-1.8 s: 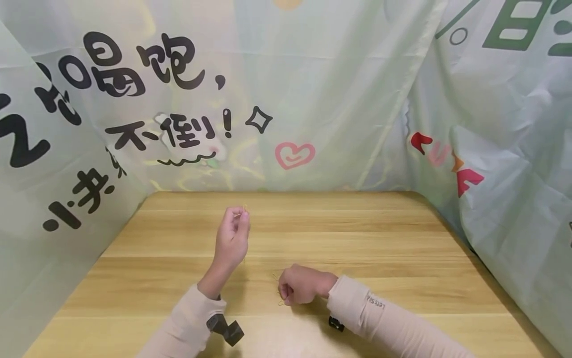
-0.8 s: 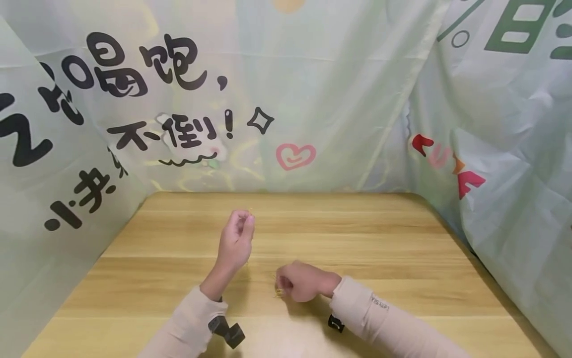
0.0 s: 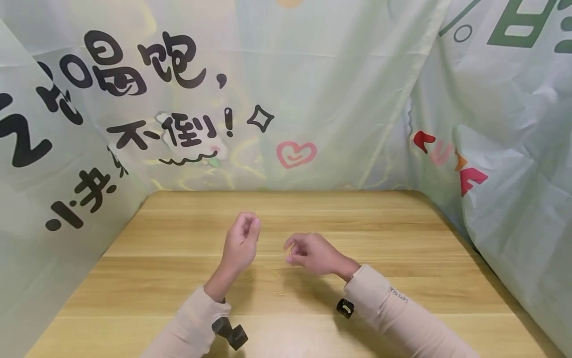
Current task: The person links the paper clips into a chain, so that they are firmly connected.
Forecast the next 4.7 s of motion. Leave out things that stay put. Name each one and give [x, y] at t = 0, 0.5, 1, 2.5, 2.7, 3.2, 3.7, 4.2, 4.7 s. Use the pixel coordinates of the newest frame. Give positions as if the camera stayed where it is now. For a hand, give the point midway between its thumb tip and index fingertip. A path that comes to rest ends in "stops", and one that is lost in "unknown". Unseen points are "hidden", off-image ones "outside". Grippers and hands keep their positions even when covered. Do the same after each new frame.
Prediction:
yellow paper clip: [289, 253] [288, 247] [289, 239] stops
left hand: [264, 223] [267, 226] [275, 231] [286, 243] stops
right hand: [289, 258] [292, 252] [293, 242] [294, 232] stops

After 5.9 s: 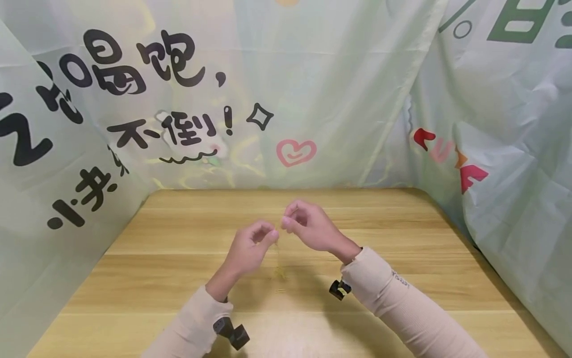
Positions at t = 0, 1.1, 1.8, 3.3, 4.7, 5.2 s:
yellow paper clip chain: [277, 249] [242, 237] [248, 238] [250, 267] [266, 242] [268, 245]
left hand: [282, 235] [247, 208] [257, 214] [270, 230] [277, 241] [281, 245]
right hand: [288, 222] [285, 293] [289, 290] [288, 243] [288, 240] [294, 225]

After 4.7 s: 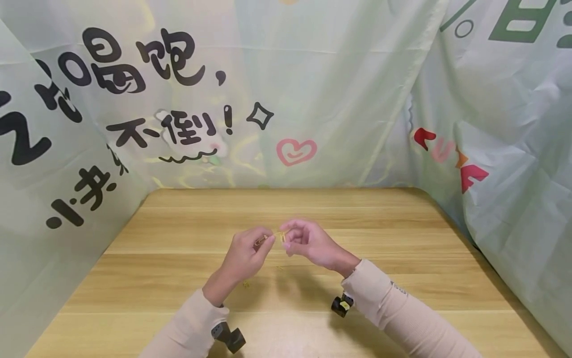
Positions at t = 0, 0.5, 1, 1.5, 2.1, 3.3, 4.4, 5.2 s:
yellow paper clip chain: [266, 242] [268, 245] [265, 251] [262, 266] [263, 271] stops
yellow paper clip: hidden hidden hidden hidden hidden hidden [290, 249] [290, 236]
right hand: [288, 240] [294, 225] [282, 229] [283, 244] [286, 273] [293, 277] [289, 253] [291, 239]

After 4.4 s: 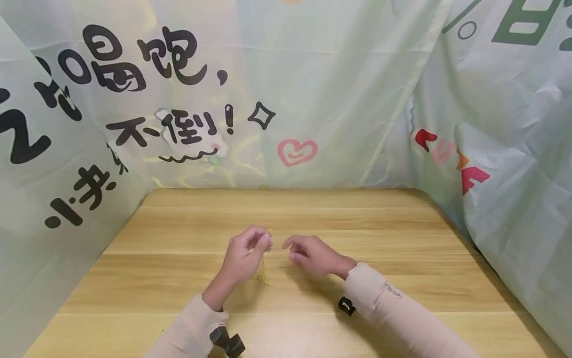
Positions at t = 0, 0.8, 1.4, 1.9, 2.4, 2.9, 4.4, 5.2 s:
yellow paper clip chain: [264, 271] [264, 273] [264, 271] [264, 271] [264, 271] [285, 247] [313, 234] [320, 225]
yellow paper clip: [291, 250] [291, 237] [288, 233] [288, 235] [293, 235] [292, 215] hidden hidden
left hand: [274, 240] [279, 242] [285, 245] [285, 246] [284, 246] [297, 253] [284, 266] [270, 247]
right hand: [290, 254] [293, 240] [291, 236] [290, 240] [297, 234] [298, 210] [359, 173] [379, 181]

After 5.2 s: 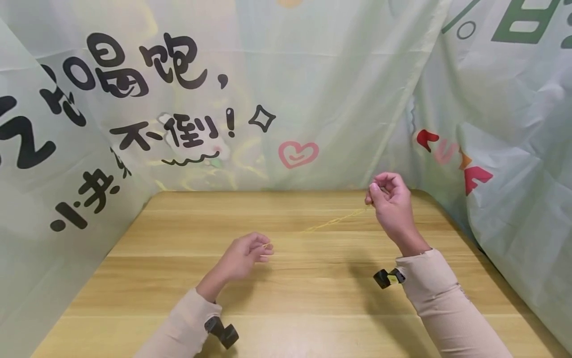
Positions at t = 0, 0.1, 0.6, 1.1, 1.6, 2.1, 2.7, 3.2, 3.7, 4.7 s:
yellow paper clip chain: [320, 227] [321, 227] [322, 230] [309, 253] [299, 263] [289, 260] [287, 259] [288, 257] [289, 255] [298, 267]
left hand: [271, 249] [270, 248] [262, 245] [265, 236] [272, 232] [279, 235] [283, 235] [287, 237] [287, 237] [284, 254]
right hand: [379, 181] [381, 183] [388, 188] [356, 206] [330, 224] [307, 235] [296, 239] [296, 241] [300, 233] [316, 256]

